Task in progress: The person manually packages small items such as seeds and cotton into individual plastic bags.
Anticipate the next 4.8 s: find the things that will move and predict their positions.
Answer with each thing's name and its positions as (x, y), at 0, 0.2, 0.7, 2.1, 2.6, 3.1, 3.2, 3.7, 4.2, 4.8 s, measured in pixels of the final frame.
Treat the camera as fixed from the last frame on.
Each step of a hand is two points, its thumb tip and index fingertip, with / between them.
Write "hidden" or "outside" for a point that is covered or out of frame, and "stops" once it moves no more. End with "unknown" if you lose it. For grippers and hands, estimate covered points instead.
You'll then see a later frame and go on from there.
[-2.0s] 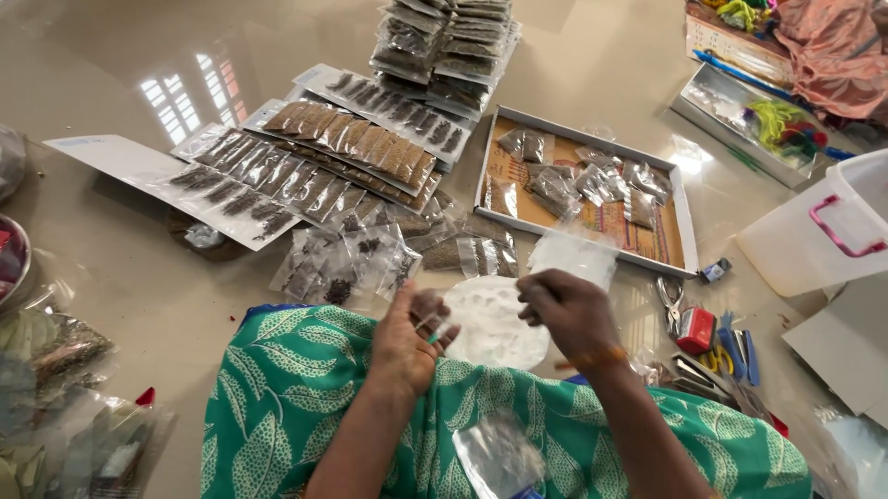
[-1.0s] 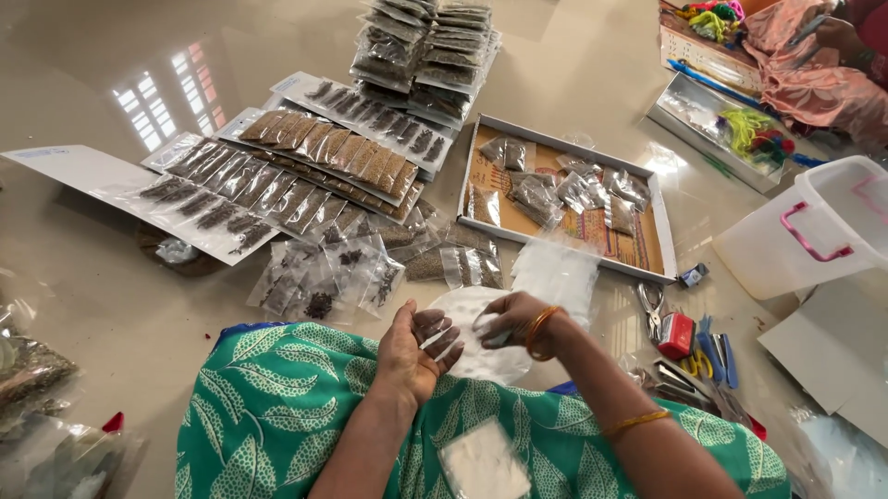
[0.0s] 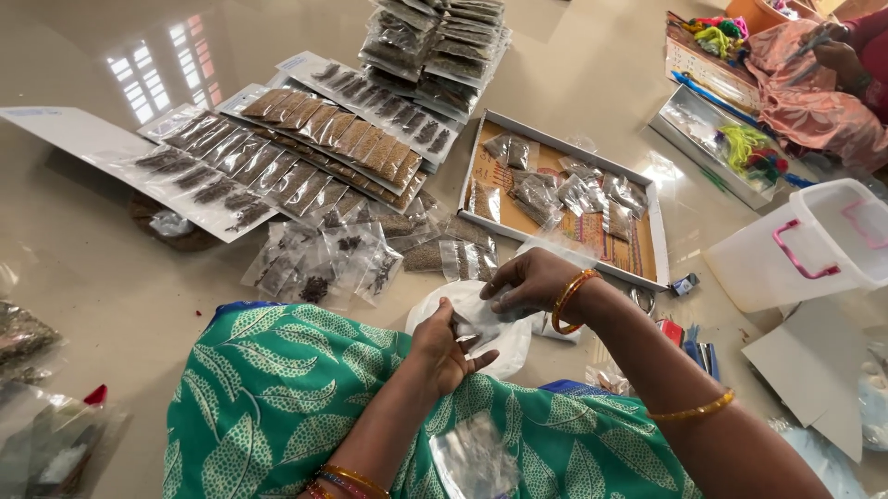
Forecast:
small clear plastic pouch: (470, 320) (472, 328) (462, 315) (517, 352) (620, 282) (609, 283) stops
small clear plastic pouch: hidden hidden hidden hidden hidden hidden hidden hidden (476, 426) (517, 437)
metal pliers: (642, 301) (642, 301) (642, 301) (642, 301) (642, 301) (642, 301) (645, 296) (694, 327) (707, 353) (707, 353)
left hand: (441, 301)/(469, 315) (439, 296)/(470, 304) (423, 293)/(456, 292) (490, 343)/(488, 349) (465, 416)/(461, 405) (467, 422)/(467, 412) (465, 423)/(468, 412) (480, 432)/(488, 418) (482, 441)/(478, 403) (529, 414)/(508, 425)
right hand: (496, 308)/(486, 295) (499, 306)/(491, 296) (487, 319)/(485, 305) (541, 337)/(540, 328) (627, 283)/(631, 279) (644, 299)/(641, 291) (633, 330)/(626, 306) (662, 335)/(659, 312) (590, 313)/(591, 295) (538, 432)/(528, 420)

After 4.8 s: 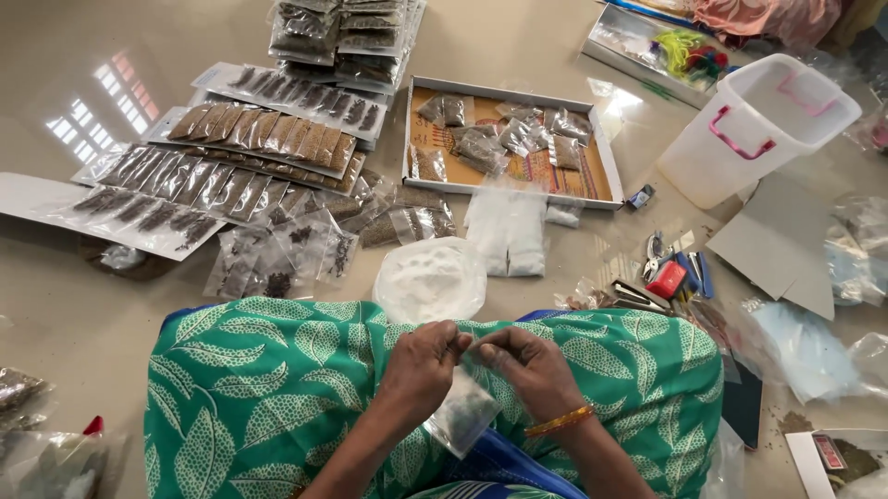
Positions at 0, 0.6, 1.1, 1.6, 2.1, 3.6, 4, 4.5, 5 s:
small clear plastic pouch: (465, 363) (472, 357) (471, 371) (470, 367) (470, 366) (476, 347) (469, 356) (465, 378) (467, 375)
left hand: (468, 339)/(453, 354) (473, 341)/(462, 349) (478, 336)/(460, 369) (468, 334)/(456, 365) (465, 326)/(456, 352) (479, 358)/(459, 352) (484, 359)/(462, 352) (462, 366)/(451, 366) (450, 372)/(447, 374)
right hand: (484, 355)/(476, 347) (487, 354)/(496, 359) (480, 366)/(478, 376) (485, 352)/(489, 375) (492, 351)/(490, 366) (502, 353)/(500, 338) (495, 363)/(489, 351) (479, 375)/(477, 365) (464, 409)/(458, 378)

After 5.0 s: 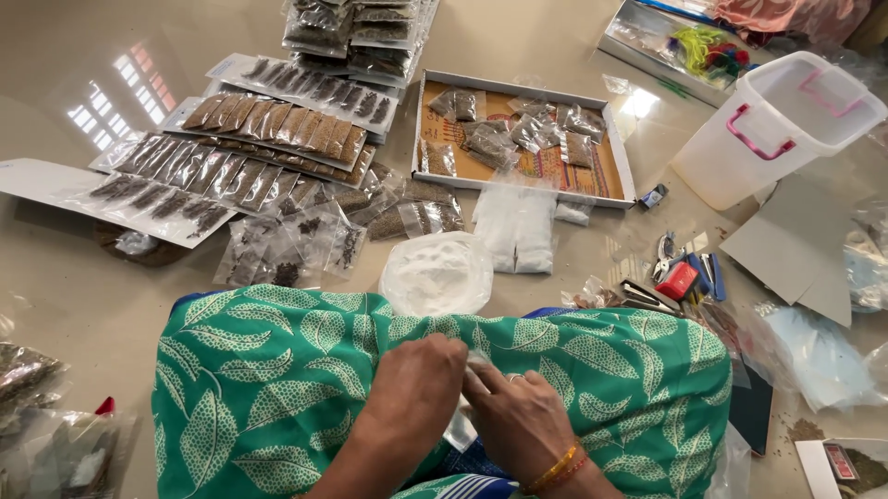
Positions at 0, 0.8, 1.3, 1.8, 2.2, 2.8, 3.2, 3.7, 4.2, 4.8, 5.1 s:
small clear plastic pouch: (472, 371) (361, 264) (371, 269) (380, 282) (386, 284) (406, 274) (382, 266) (381, 264) (420, 247) (570, 215) (561, 212)
left hand: (454, 368)/(451, 371) (353, 240)/(360, 252) (343, 244)/(370, 254) (357, 255)/(384, 266) (365, 258)/(394, 267) (383, 260)/(414, 264) (359, 258)/(386, 256) (363, 255)/(389, 247) (433, 278)/(439, 269) (442, 351)/(446, 330) (425, 361)/(417, 314)
right hand: (467, 406)/(462, 374) (434, 246)/(429, 233) (417, 283)/(420, 274) (430, 270)/(429, 258) (429, 242)/(425, 234) (422, 248)/(411, 246) (440, 274)/(435, 264) (444, 227)/(437, 230) (454, 232)/(445, 220) (593, 212)/(582, 211) (603, 184)/(601, 180)

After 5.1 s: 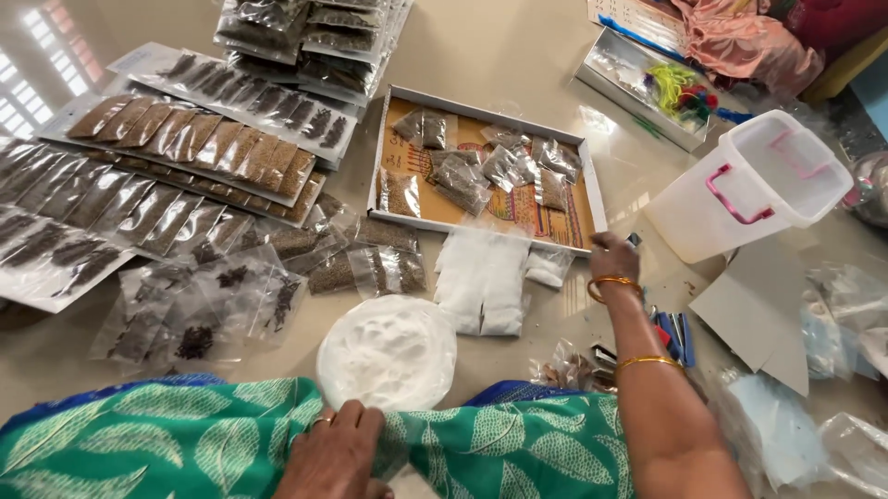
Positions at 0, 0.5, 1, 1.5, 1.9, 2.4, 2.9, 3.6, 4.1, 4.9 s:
small clear plastic pouch: hidden (378, 441) (390, 456) (421, 460) (402, 470) (395, 473) (398, 458) (318, 386) (324, 373) (343, 380)
left hand: outside/(374, 424) (369, 419)/(374, 416) (375, 415)/(379, 442) (407, 482)/(390, 431) (394, 490)/(394, 461) (381, 473)/(370, 470) (378, 473)/(370, 479) (286, 360)/(311, 365) (272, 350)/(313, 351) (295, 347)/(340, 350)
right hand: (592, 243)/(589, 237) (441, 358)/(447, 327) (386, 450)/(393, 476) (430, 442)/(437, 433) (400, 476)/(419, 465) (411, 474)/(415, 466) outside/(392, 479) (408, 379)/(403, 353) (370, 366)/(379, 343) (400, 332)/(395, 318)

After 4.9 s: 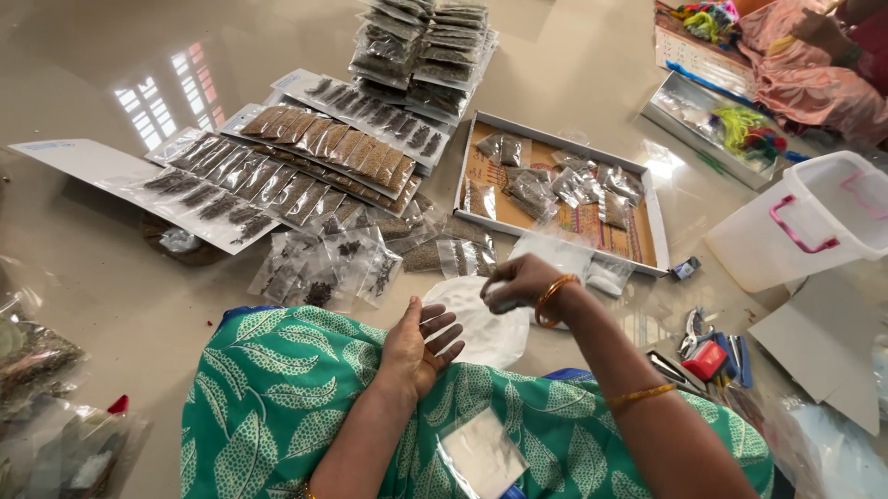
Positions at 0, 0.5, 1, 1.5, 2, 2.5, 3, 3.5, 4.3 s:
small clear plastic pouch: (440, 334) (459, 325) (455, 308) (450, 312) (454, 315) (494, 312) (617, 293) (602, 270) (602, 270)
left hand: (412, 298)/(440, 309) (424, 302)/(452, 310) (426, 288)/(457, 288) (422, 293)/(448, 290) (424, 293)/(453, 292) (461, 318)/(488, 332) (488, 421)/(478, 393) (493, 412)/(485, 402) (470, 325)/(467, 351)
right hand: (489, 301)/(483, 291) (472, 302)/(466, 291) (490, 279)/(484, 286) (489, 336)/(482, 329) (479, 302)/(471, 302) (527, 292)/(516, 281) (634, 287)/(627, 285) (610, 300)/(637, 300) (605, 220)/(609, 217)

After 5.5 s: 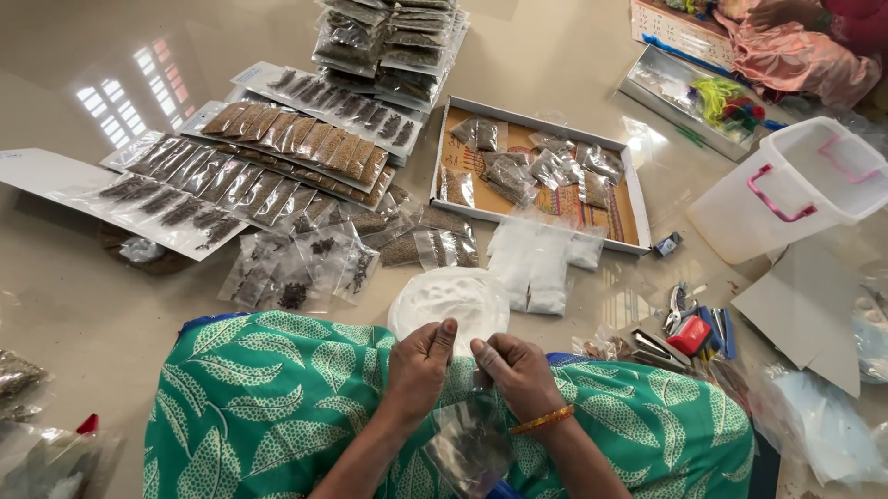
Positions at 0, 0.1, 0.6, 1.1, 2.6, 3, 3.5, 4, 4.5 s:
small clear plastic pouch: (462, 374) (470, 360) (474, 386) (449, 381) (392, 311) (400, 318) (412, 324) (439, 316) (417, 311)
left hand: (454, 324)/(449, 359) (466, 335)/(452, 362) (485, 374)/(466, 365) (445, 364)/(436, 365) (359, 287)/(385, 292) (370, 292)/(396, 299) (385, 293)/(413, 302) (402, 297)/(430, 303) (386, 300)/(419, 297)
right hand: (480, 341)/(481, 364) (491, 337)/(484, 336) (492, 366)/(493, 358) (458, 398)/(458, 369) (429, 319)/(429, 296) (440, 318)/(440, 303) (450, 284)/(446, 274) (447, 299)/(437, 286) (471, 307)/(462, 286)

